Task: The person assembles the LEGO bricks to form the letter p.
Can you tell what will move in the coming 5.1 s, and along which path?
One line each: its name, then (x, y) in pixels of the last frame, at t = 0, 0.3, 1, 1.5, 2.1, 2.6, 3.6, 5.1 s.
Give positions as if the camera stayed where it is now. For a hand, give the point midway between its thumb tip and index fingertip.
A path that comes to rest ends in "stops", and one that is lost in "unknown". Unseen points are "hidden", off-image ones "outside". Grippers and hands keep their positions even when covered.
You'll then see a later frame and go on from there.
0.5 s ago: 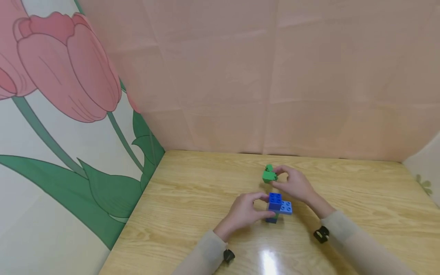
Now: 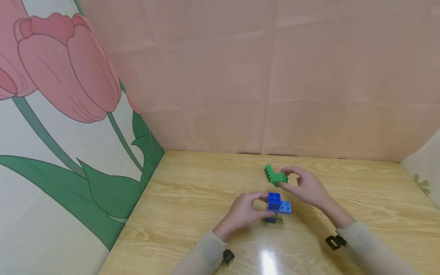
green square brick: (278, 179) (286, 181) (294, 196) (294, 202) stops
right hand: (288, 179) (296, 181) (302, 196) (301, 203) (297, 202) (297, 202) (298, 192) (277, 170)

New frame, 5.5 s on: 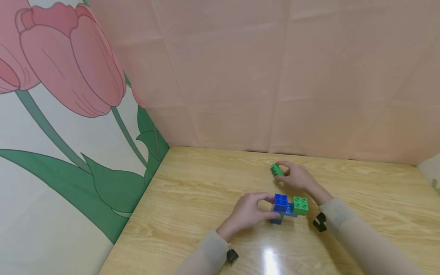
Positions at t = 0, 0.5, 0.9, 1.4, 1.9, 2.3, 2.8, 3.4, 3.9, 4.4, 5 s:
long green brick: (277, 171) (277, 175) (278, 176) (280, 174) (281, 174) (281, 174) (285, 172) (286, 173) (288, 183) (289, 196) (288, 198)
right hand: (284, 170) (288, 174) (290, 175) (292, 173) (290, 174) (290, 176) (294, 174) (296, 176) (298, 186) (298, 199) (296, 199)

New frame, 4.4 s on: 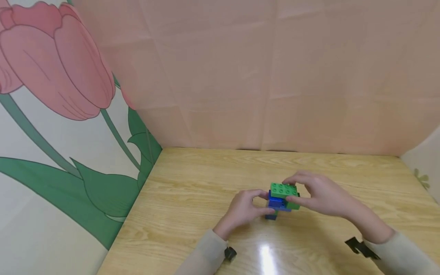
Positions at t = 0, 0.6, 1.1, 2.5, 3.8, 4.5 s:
green square brick: (294, 204) (294, 204) (294, 204) (294, 204) (294, 189) (286, 187)
long green brick: (283, 190) (282, 192) (282, 193) (282, 197) (282, 177) (275, 176)
blue and green brick stack: (275, 205) (275, 206) (275, 206) (274, 209) (274, 200) (269, 199)
left hand: (281, 205) (281, 204) (282, 204) (281, 207) (279, 198) (278, 194)
right hand: (292, 193) (290, 193) (290, 194) (300, 200) (305, 189) (295, 188)

